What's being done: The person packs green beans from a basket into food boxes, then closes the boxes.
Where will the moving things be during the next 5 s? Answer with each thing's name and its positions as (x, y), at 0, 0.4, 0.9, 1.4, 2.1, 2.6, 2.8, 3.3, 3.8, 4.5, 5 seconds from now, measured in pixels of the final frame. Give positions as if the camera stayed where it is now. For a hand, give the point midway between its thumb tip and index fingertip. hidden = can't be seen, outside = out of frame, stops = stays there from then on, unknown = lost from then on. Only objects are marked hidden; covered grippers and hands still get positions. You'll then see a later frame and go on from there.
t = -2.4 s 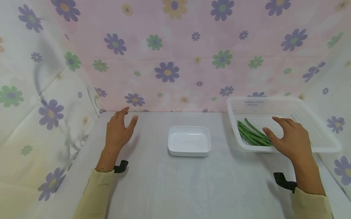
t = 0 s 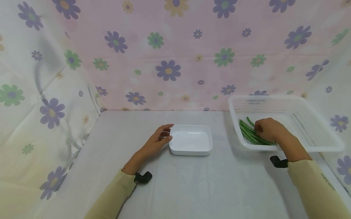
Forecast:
green bean: hidden (258, 129) (258, 127) (255, 121) (241, 116) (217, 120) (208, 121) (195, 126) (191, 131) (189, 137) (186, 140)
right hand: (253, 132) (255, 131) (255, 129) (253, 123) (237, 120) (215, 124) (206, 125) (193, 130) (189, 134) (188, 139) (189, 140)

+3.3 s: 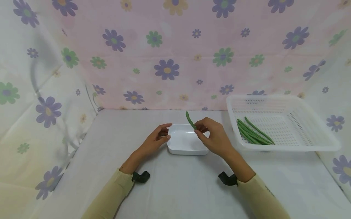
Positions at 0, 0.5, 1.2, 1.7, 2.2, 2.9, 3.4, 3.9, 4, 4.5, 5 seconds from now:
green bean: (194, 126) (189, 130) (187, 136) (184, 139) stops
right hand: (191, 129) (187, 133) (187, 139) (188, 140) (187, 138) (202, 126) (222, 117) (237, 113) (238, 114) (241, 120) (243, 128)

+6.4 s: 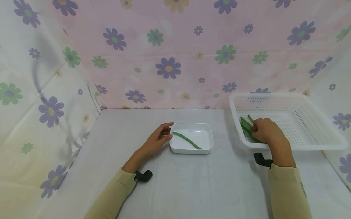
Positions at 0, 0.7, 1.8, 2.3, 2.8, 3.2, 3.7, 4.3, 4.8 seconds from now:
green bean: (254, 130) (254, 125) (243, 114) (221, 116) (198, 124) (191, 130) (190, 134) (189, 140) (190, 141)
right hand: (250, 133) (251, 127) (241, 117) (220, 118) (197, 126) (189, 133) (188, 136) stops

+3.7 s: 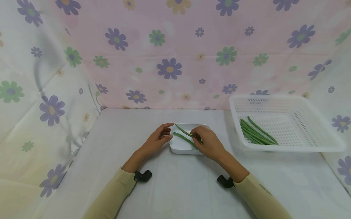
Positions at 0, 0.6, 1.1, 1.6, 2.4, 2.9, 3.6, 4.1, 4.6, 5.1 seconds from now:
right hand: (188, 137) (191, 139) (191, 139) (199, 131) (230, 115) (241, 116) (251, 126) (251, 134) stops

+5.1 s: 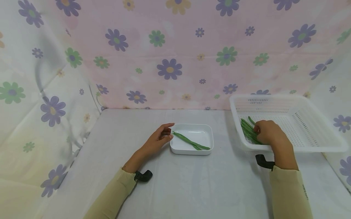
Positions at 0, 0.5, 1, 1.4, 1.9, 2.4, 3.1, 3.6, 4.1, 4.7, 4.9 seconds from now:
green bean: (256, 132) (256, 130) (255, 123) (249, 119) (232, 119) (216, 122) (199, 129) (195, 133) (193, 135) (192, 140) (192, 140)
right hand: (253, 134) (254, 131) (254, 125) (249, 121) (232, 122) (215, 125) (197, 132) (193, 135) (193, 138) (194, 138) (195, 136)

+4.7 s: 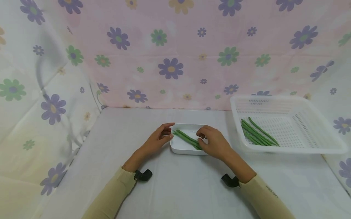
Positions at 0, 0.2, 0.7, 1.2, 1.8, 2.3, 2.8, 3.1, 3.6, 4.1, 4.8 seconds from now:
right hand: (194, 138) (195, 136) (205, 128) (217, 122) (238, 114) (246, 117) (244, 128) (244, 132) (245, 135) (247, 140) (251, 141)

